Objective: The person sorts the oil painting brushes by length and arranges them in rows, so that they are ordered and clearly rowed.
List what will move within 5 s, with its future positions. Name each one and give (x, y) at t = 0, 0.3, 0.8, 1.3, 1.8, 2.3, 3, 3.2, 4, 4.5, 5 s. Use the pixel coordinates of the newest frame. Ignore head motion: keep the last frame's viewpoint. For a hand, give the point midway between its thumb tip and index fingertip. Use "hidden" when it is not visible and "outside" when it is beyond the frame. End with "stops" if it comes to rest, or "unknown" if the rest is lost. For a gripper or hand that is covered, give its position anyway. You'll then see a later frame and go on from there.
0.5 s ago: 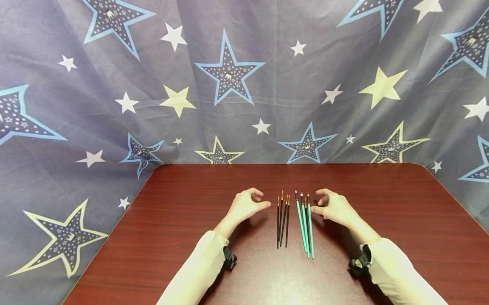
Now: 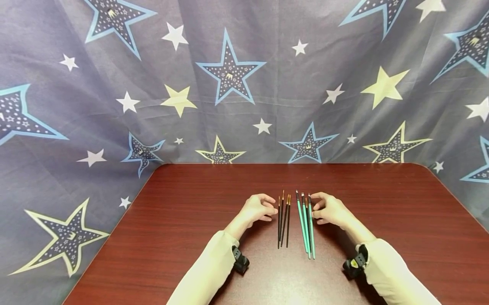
black paintbrush: (279, 222) (279, 222) (279, 222) (277, 223) (274, 222) (271, 221) (263, 207) (258, 203) (242, 192) (234, 188) (232, 188)
left hand: (271, 206) (273, 210) (275, 212) (272, 213) (271, 212) (269, 210) (260, 196) (255, 193) (238, 182) (230, 180) (228, 181)

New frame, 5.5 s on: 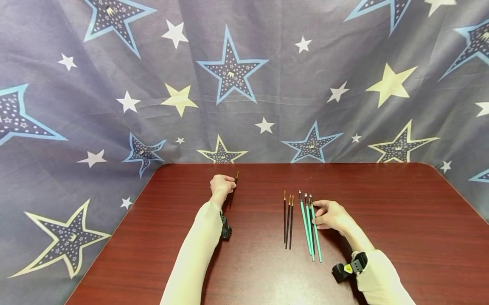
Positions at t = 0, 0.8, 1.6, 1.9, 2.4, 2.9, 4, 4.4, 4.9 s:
left hand: (231, 182) (231, 183) (232, 183) (240, 184) (259, 193) (274, 205) (280, 211) stops

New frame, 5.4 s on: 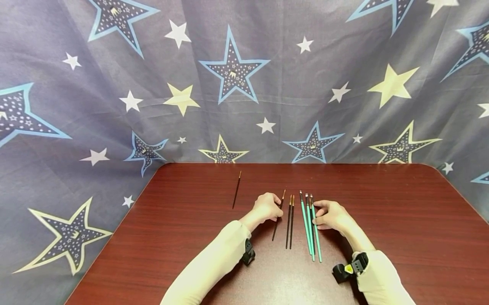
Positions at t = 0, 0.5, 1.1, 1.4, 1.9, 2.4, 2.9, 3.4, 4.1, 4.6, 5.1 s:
black paintbrush: (279, 215) (278, 213) (267, 202) (260, 197) (249, 191) (245, 189) stops
left hand: (275, 209) (274, 207) (264, 195) (256, 190) (246, 185) (241, 184) stops

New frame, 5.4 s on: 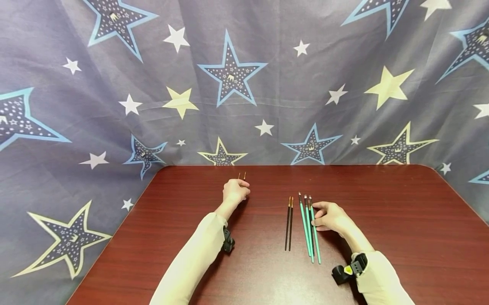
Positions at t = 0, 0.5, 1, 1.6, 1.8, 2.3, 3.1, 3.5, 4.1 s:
black paintbrush: (288, 224) (288, 224) (288, 224) (288, 224) (287, 223) (287, 224) (284, 223) (284, 222) (279, 216)
left hand: (244, 188) (260, 197) (276, 208) (285, 216) (285, 217) (284, 217) (282, 215) (282, 214) (276, 208)

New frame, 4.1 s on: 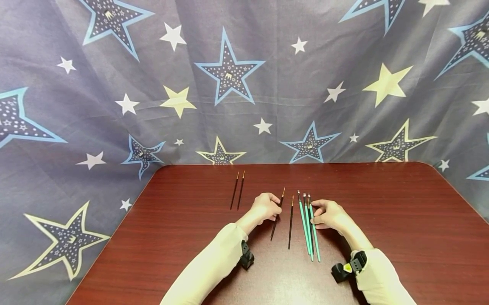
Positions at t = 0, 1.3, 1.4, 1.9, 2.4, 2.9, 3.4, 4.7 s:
black paintbrush: (278, 214) (252, 195) (251, 193) (248, 191) stops
left hand: (275, 207) (247, 187) (246, 186) (243, 185) (244, 185) (244, 186) (243, 185) (256, 191)

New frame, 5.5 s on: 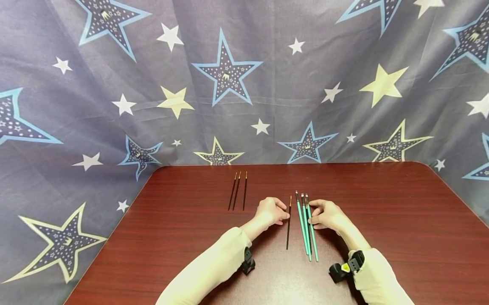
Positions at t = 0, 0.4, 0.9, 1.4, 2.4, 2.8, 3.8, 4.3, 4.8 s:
black paintbrush: (289, 223) (289, 223) (288, 222) (285, 221) (283, 216) (278, 209) (261, 196) (253, 191) (252, 190)
left hand: (283, 213) (285, 217) (283, 216) (282, 214) (279, 210) (274, 202) (256, 187) (249, 185) (247, 185)

